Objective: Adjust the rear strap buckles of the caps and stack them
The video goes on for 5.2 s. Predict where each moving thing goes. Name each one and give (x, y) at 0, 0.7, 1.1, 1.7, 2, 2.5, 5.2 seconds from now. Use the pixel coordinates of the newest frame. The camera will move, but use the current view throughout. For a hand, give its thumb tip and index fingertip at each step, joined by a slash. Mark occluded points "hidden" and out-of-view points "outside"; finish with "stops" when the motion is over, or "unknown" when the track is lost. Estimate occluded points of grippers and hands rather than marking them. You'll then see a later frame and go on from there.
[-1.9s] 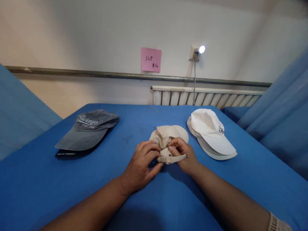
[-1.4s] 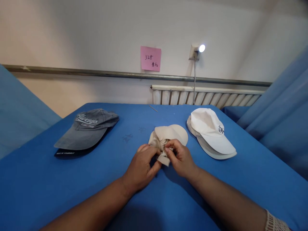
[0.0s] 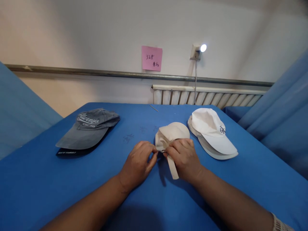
beige baseball cap: (172, 138) (169, 140) (169, 140) (167, 144) (166, 151) (156, 145) (91, 123)
left hand: (156, 154)/(158, 155) (158, 157)/(162, 156) (157, 154)/(160, 154) (140, 140)/(141, 142) (151, 162)/(152, 156) (140, 148)/(140, 145) (88, 131)/(86, 131)
right hand: (167, 152)/(166, 154) (164, 162)/(162, 155) (164, 162)/(163, 159) (161, 175)/(157, 171) (180, 144)/(177, 138) (181, 135)/(180, 132) (155, 169)/(152, 168)

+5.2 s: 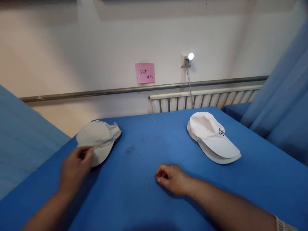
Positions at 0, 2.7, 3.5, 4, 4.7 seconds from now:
white CK logo cap: (212, 133) (212, 133) (204, 120) (172, 154) (170, 148)
left hand: (93, 150)/(92, 150) (61, 171)/(57, 168) (167, 166)/(171, 164) (152, 148)/(141, 136) (152, 158)/(155, 153)
right hand: (158, 181)/(155, 180) (163, 171)/(159, 170) (212, 124)/(211, 122) unknown

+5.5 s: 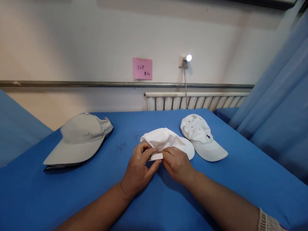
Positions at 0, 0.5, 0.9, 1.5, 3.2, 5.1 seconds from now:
white CK logo cap: (166, 141) (169, 140) (171, 142) (168, 143) (152, 150) (74, 134)
left hand: (159, 160)/(159, 153) (143, 146)/(146, 139) (158, 162)/(160, 161) (136, 142)/(137, 144) (134, 136)/(147, 143) (98, 143)/(92, 137)
right hand: (164, 157)/(158, 158) (168, 153)/(164, 153) (163, 166)/(158, 151) (166, 160)/(165, 154) (168, 143)/(163, 144) (190, 136)/(196, 128)

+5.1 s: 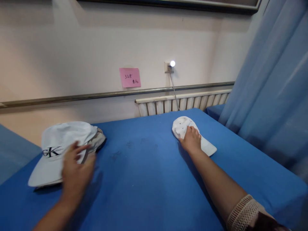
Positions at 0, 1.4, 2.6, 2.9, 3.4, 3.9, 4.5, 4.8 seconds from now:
white polo logo cap: (190, 133) (162, 150) (162, 152) (160, 153) (162, 153) (161, 153) (159, 155) (159, 155)
left hand: (88, 158)/(82, 153) (144, 168)/(139, 161) (151, 171)/(150, 171) (149, 171)/(147, 165) (148, 170)/(150, 169) (147, 168)/(144, 163) (147, 168)/(150, 173) (148, 169)/(151, 172)
right hand: (182, 138)/(187, 129) (156, 161)/(149, 158) (156, 163)/(148, 153) (153, 169)/(143, 156) (151, 168)/(146, 167) (154, 161)/(148, 156) (154, 161)/(147, 155) (152, 166)/(144, 162)

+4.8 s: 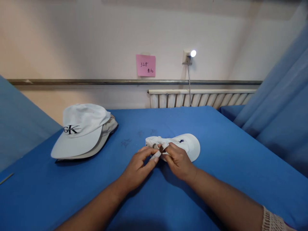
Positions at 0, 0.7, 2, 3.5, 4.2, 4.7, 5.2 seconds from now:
white polo logo cap: (175, 145) (174, 145) (174, 145) (164, 131) (128, 109) (103, 115) (72, 122)
left hand: (160, 158)/(162, 161) (154, 159)/(154, 167) (158, 158)/(156, 167) (160, 152)/(157, 146) (105, 107)/(107, 106) unknown
right hand: (163, 155)/(156, 150) (162, 159)/(154, 148) (161, 164)/(162, 161) (172, 141)/(169, 134) (176, 138)/(174, 140) (171, 143)/(171, 143) (165, 148)/(167, 147)

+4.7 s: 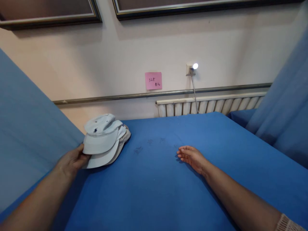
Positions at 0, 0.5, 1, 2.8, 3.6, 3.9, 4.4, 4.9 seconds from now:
white polo logo cap: (122, 126) (100, 133) (100, 133) (100, 133) (102, 127) (103, 120) (164, 135) (170, 144)
right hand: (180, 150)/(180, 150) (175, 154)/(177, 153) (210, 118)/(198, 131) (184, 124)/(184, 135) (180, 157)/(177, 157) (181, 157)/(178, 157) (180, 150)/(185, 133) (193, 140)/(189, 133)

